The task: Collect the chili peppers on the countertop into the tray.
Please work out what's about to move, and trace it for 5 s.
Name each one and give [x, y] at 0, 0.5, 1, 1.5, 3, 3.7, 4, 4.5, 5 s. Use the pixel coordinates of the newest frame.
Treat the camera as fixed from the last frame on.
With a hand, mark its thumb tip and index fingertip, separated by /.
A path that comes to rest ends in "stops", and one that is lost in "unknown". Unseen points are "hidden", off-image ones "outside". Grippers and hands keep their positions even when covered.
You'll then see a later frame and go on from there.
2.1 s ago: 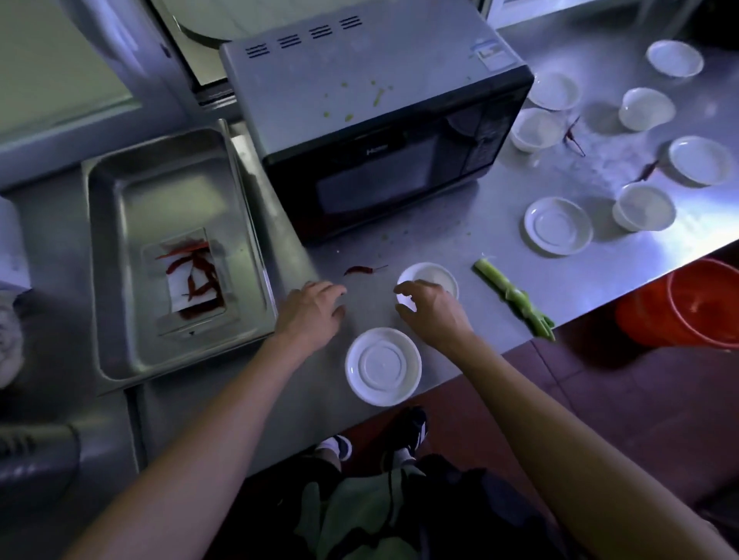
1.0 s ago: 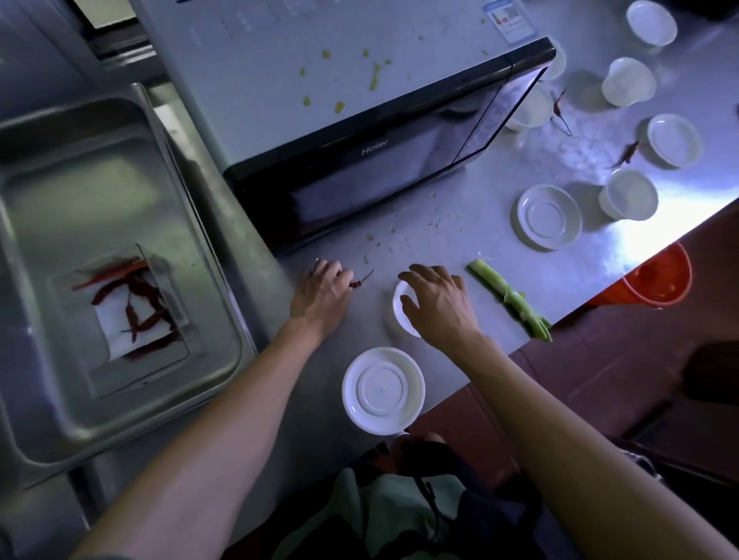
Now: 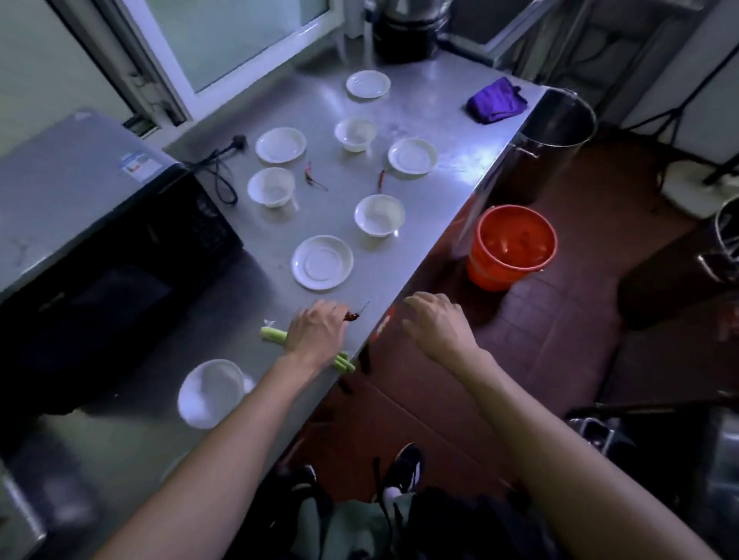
red chili pepper: [350, 315] [402, 268] [372, 208] [354, 192] [307, 242] [274, 449] outside outside outside
red chili pepper: [381, 179] [381, 179] [381, 179] [381, 179] [306, 217] [256, 391] [232, 505] outside outside
left hand: [344, 322]/[343, 318] [394, 270]/[392, 270] [366, 214]/[368, 215] [351, 198]/[350, 201] [306, 256]/[306, 260] [275, 461]/[275, 463] outside outside outside
right hand: [407, 321]/[404, 305] [447, 279]/[444, 263] [422, 214]/[417, 203] [399, 184]/[389, 180] [313, 214]/[308, 217] [260, 388]/[254, 391] [236, 493]/[229, 499] outside outside

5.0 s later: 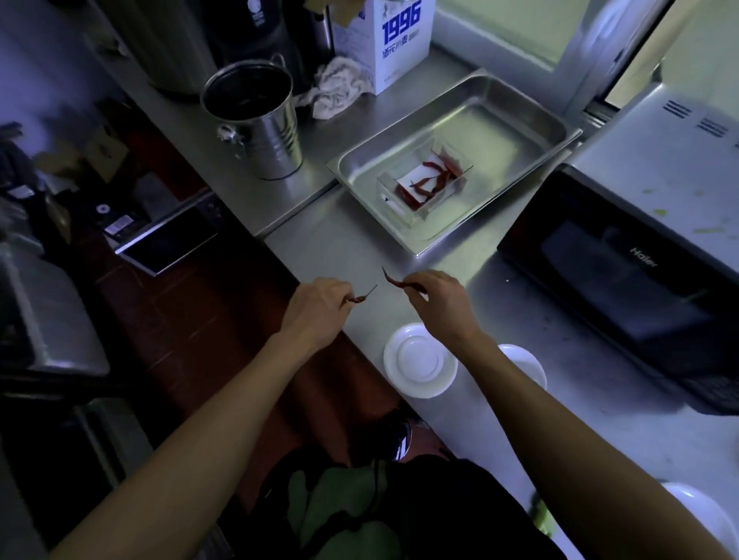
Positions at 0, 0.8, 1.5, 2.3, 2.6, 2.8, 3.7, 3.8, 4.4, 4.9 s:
red chili pepper: [356, 299] [406, 203] [419, 183] hidden hidden hidden hidden hidden hidden hidden
red chili pepper: [404, 284] [451, 230] [436, 210] [428, 161] [418, 160] [417, 161] hidden hidden hidden hidden
left hand: [351, 300]/[347, 301] [399, 199]/[404, 200] [413, 179]/[419, 179] [401, 161]/[407, 160] [394, 154]/[398, 155] [394, 157]/[400, 156] [457, 265]/[477, 251] [468, 295]/[494, 278] [573, 523]/[605, 510] outside
right hand: [409, 289]/[404, 285] [455, 236]/[454, 232] [438, 218]/[438, 215] [436, 168]/[433, 169] [427, 170]/[425, 172] [427, 171]/[426, 172] [468, 294]/[489, 287] [484, 332]/[507, 325] outside outside

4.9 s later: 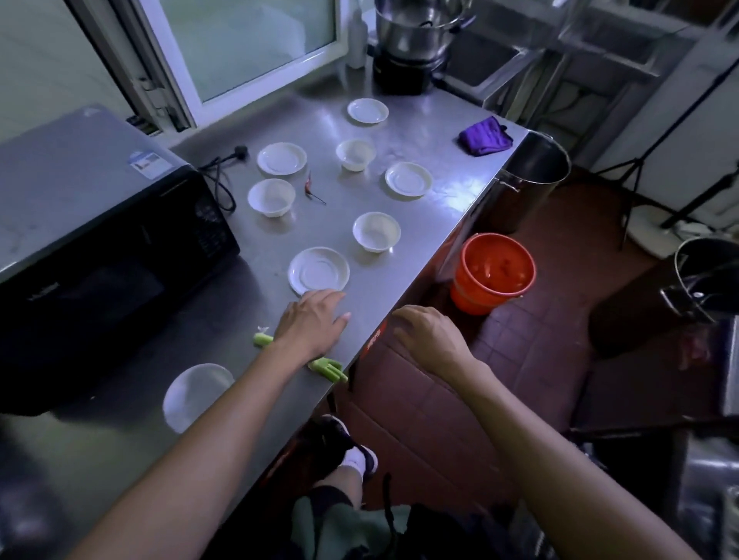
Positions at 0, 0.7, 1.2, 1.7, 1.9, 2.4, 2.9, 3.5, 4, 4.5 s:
red chili pepper: [307, 187] [307, 187] [307, 187] [307, 187] [308, 190] [310, 196] [300, 197] [248, 320] [193, 485] outside
left hand: [346, 307]/[340, 287] [309, 240]/[301, 229] [303, 222]/[294, 219] [310, 199]/[301, 198] [306, 196]/[297, 196] [298, 204]/[290, 204] [290, 217]/[277, 215] [262, 388]/[239, 382] outside outside
right hand: [400, 326]/[394, 313] [343, 232]/[338, 226] [329, 203]/[321, 199] [323, 175]/[313, 180] [315, 178]/[307, 184] [314, 185]/[313, 190] [307, 189]/[303, 192] [258, 311]/[252, 317] [207, 473]/[196, 488] outside

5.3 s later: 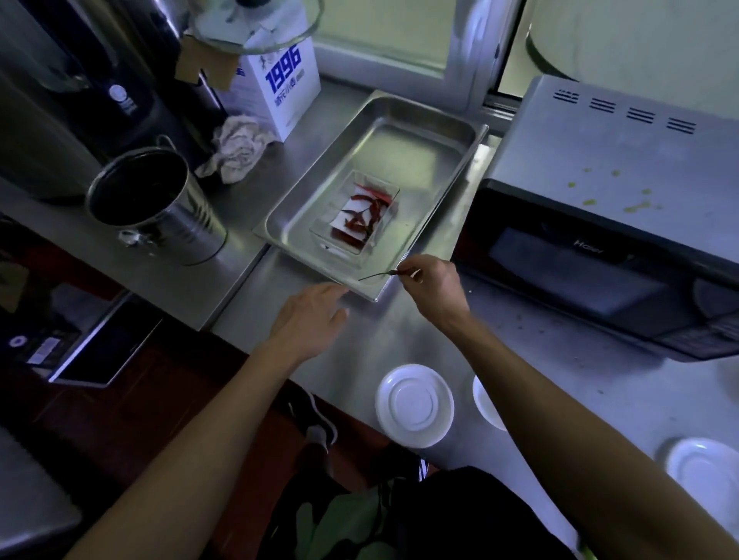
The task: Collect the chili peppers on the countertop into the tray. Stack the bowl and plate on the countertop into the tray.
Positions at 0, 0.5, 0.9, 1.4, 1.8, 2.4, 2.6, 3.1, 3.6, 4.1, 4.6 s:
red chili pepper: [398, 272] [359, 216] [348, 211] [348, 215] [352, 214] [368, 183] [373, 168] [379, 146] [380, 146] [380, 146] hidden
clear plastic container of chilies: [359, 215] [359, 215] [359, 215] [359, 215] [364, 211] [379, 182] [385, 167] [389, 142] stops
left hand: [343, 308]/[345, 286] [311, 241]/[318, 228] [309, 237]/[321, 224] [315, 236]/[326, 223] [324, 237]/[329, 225] [339, 201]/[343, 188] [348, 185]/[354, 172] [354, 157]/[358, 154] [351, 167]/[356, 157] [364, 212]/[373, 202] [412, 316]/[430, 300]
right hand: [406, 279]/[399, 272] [364, 217]/[359, 212] [359, 215]/[350, 211] [353, 228]/[356, 217] [348, 250]/[373, 222] [363, 215]/[393, 188] [370, 196]/[399, 172] [374, 167]/[403, 145] [378, 174]/[393, 163] [389, 228]/[394, 223] [446, 351]/[451, 342]

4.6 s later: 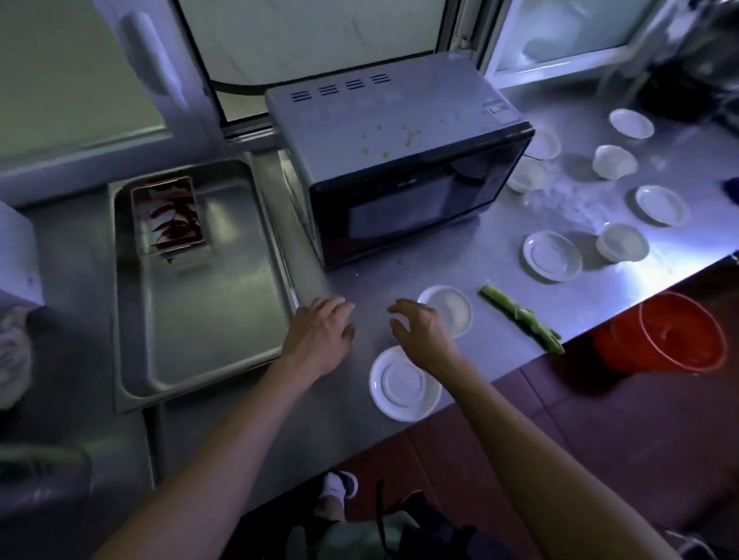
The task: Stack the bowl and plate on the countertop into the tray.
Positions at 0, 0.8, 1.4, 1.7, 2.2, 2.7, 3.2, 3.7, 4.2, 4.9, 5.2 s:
small white bowl: [445, 312] [445, 312] [445, 312] [452, 302] [507, 267] [573, 245] [580, 243] [561, 251] [492, 321] [354, 509] [304, 511]
small white bowl: [622, 244] [622, 244] [622, 244] [622, 244] [622, 244] [622, 244] [608, 247] [592, 242] [533, 282] [409, 389] [356, 382]
left hand: [351, 325]/[349, 303] [479, 359]/[475, 326] [467, 336]/[462, 287] [473, 325]/[468, 279] [531, 289]/[522, 245] [598, 264]/[586, 228] [609, 258]/[590, 225] [589, 267]/[566, 230] [528, 336]/[494, 289] [401, 499]/[337, 478] [347, 495]/[286, 479]
right hand: [396, 323]/[392, 315] [535, 375]/[528, 358] [515, 316]/[508, 302] [516, 306]/[506, 293] [562, 280]/[559, 265] [617, 256]/[616, 237] [604, 249]/[611, 220] [588, 250]/[590, 218] [534, 309]/[525, 262] [411, 442]/[377, 385] [358, 429]/[328, 376]

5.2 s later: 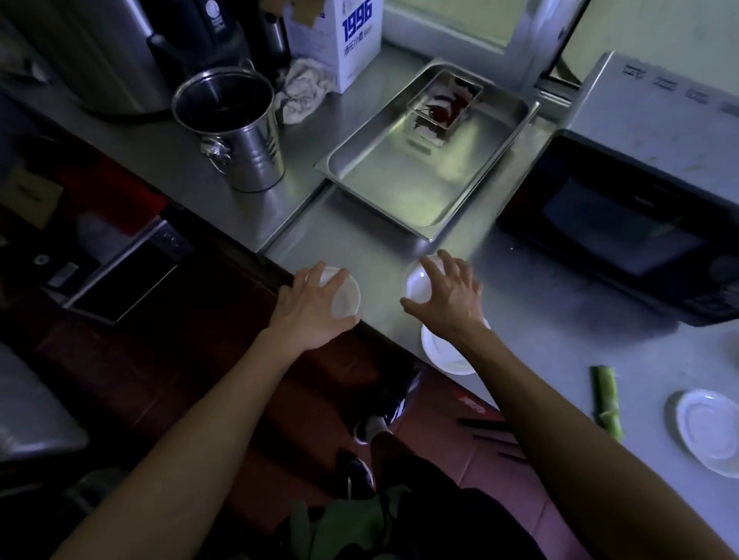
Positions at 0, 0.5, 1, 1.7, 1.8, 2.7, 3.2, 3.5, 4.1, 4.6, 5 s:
small white bowl: [333, 296] [356, 215] [375, 177] [396, 156] [400, 154] [406, 151] [398, 150] stops
small white bowl: [433, 283] [433, 210] [441, 180] [439, 162] [441, 160] [445, 158] [409, 126] [399, 125] [399, 136] stops
left hand: [358, 316]/[344, 269] [378, 230]/[368, 186] [389, 191]/[391, 153] [405, 164]/[412, 132] [408, 163]/[415, 131] [412, 151]/[416, 125] [373, 129]/[379, 110] [357, 133]/[361, 116] [362, 136]/[368, 119] [351, 142]/[358, 125] [382, 142]/[393, 127]
right hand: [403, 301]/[424, 256] [406, 226]/[428, 189] [413, 191]/[440, 158] [411, 165]/[445, 139] [412, 164]/[447, 139] [418, 163]/[449, 140] [385, 136]/[410, 110] [378, 137]/[399, 112] [378, 147]/[398, 123] [377, 140]/[400, 123] [401, 152]/[418, 150]

